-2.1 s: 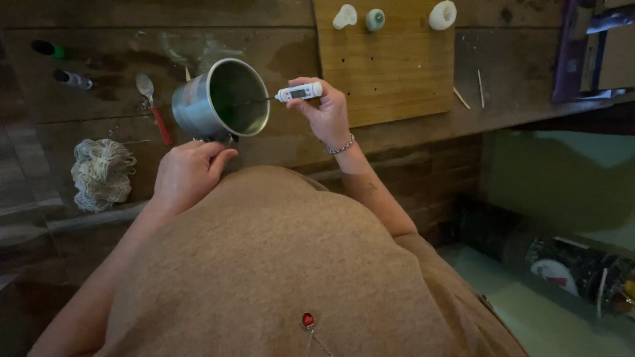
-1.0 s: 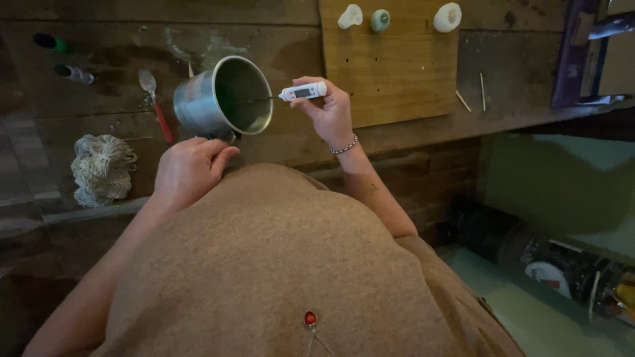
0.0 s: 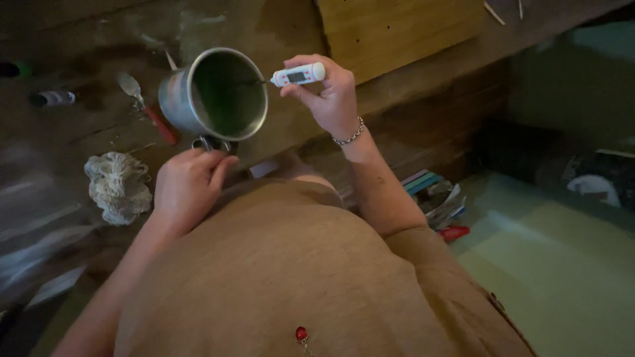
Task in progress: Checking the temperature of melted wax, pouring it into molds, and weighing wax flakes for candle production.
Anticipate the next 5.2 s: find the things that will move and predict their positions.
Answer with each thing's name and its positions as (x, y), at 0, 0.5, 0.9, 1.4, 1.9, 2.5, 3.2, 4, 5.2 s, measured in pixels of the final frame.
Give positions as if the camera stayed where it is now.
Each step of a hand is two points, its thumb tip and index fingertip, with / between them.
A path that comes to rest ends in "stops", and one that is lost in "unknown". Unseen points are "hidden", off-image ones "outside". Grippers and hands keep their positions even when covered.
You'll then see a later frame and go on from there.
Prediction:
white digital probe thermometer: (296, 75) (295, 72) (295, 67) stops
left hand: (233, 161)/(225, 162) (247, 160)/(239, 163) (247, 156)/(239, 165) (247, 157)/(240, 162) (248, 155)/(242, 159) stops
right hand: (282, 90)/(291, 65) (286, 82)/(290, 61) (286, 78)/(289, 55) (288, 76)/(288, 53) (290, 76)/(291, 55) (287, 76)/(288, 53) stops

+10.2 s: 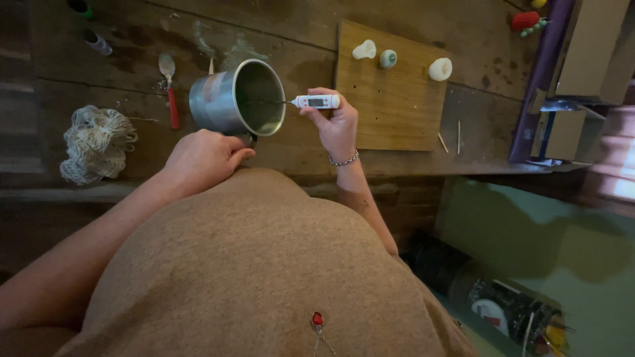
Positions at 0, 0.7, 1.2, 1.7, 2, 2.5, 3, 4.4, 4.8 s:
metal wax pouring pot: (238, 99) (238, 99) (238, 98) (238, 98) (238, 98) (238, 98) (237, 94) (235, 81) (233, 80)
white digital probe thermometer: (314, 102) (313, 102) (313, 102) (313, 101) (313, 102) (313, 101) (351, 132) (306, 127) (305, 130)
left hand: (250, 152)/(240, 158) (250, 153)/(239, 157) (250, 152)/(240, 156) (251, 152)/(240, 156) (251, 153)/(240, 158) (250, 153)/(240, 157) (238, 146)/(229, 147) (217, 136)/(213, 135) (215, 136)/(210, 135)
right hand: (304, 108)/(311, 92) (303, 108)/(311, 93) (304, 107)/(312, 92) (303, 107)/(311, 92) (304, 107)/(311, 92) (303, 107)/(311, 92) (334, 133)/(353, 118) (285, 130)/(309, 116) (283, 132)/(309, 120)

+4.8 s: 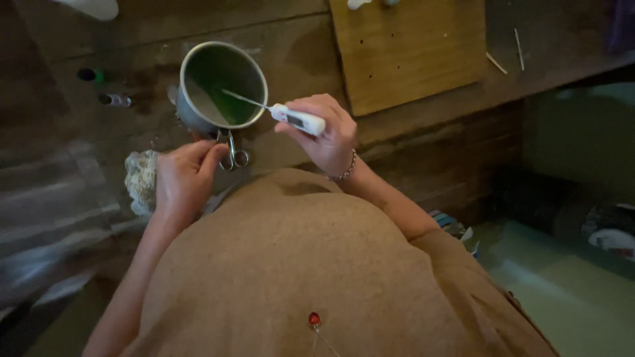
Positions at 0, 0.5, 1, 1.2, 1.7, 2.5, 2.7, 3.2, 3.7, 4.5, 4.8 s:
metal wax pouring pot: (221, 88) (212, 86) (116, 84) (77, 95) (64, 114) (123, 82) (158, 72) (259, 69) (318, 98) (323, 120) (343, 94)
white digital probe thermometer: (294, 118) (334, 96) (297, 95) (275, 88) (250, 45) (245, 26) stops
left hand: (223, 148)/(220, 147) (213, 150)/(209, 154) (137, 168)/(151, 168) (112, 182)/(127, 184) (105, 198)/(122, 200) (148, 166)/(161, 164) (176, 152)/(188, 152) (263, 143)/(269, 138) (269, 167)/(280, 150) (231, 179)/(239, 168) (239, 172)/(247, 162)
right hand: (276, 126)/(294, 106) (330, 101)/(333, 85) (294, 100)/(299, 91) (271, 93)/(278, 83) (249, 55)/(252, 38) (249, 40)/(252, 3) (276, 55)/(275, 51) (271, 139)/(271, 132) (343, 155)/(338, 154) (350, 165)/(346, 165) (364, 150)/(357, 156)

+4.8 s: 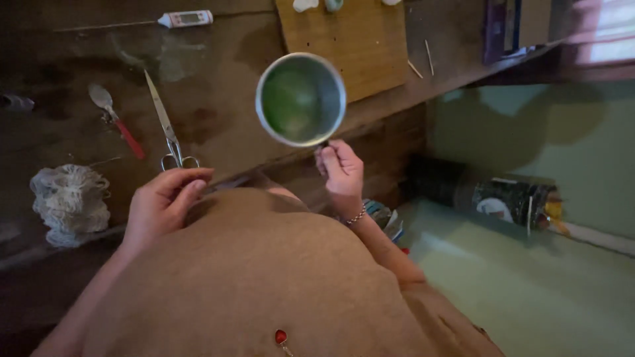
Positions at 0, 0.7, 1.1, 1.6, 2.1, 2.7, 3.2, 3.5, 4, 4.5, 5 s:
metal wax pouring pot: (301, 99) outside outside outside outside outside stops
left hand: (199, 184)/(205, 172) (251, 128)/(246, 114) (250, 138)/(236, 125) (246, 137)/(244, 134) (242, 134)/(242, 133) (245, 135)/(244, 133) stops
right hand: (324, 153)/(317, 159) (400, 38)/(397, 35) (392, 21)/(393, 17) (380, 14)/(382, 11) (370, 5)/(374, 2) (367, 4)/(369, 3) stops

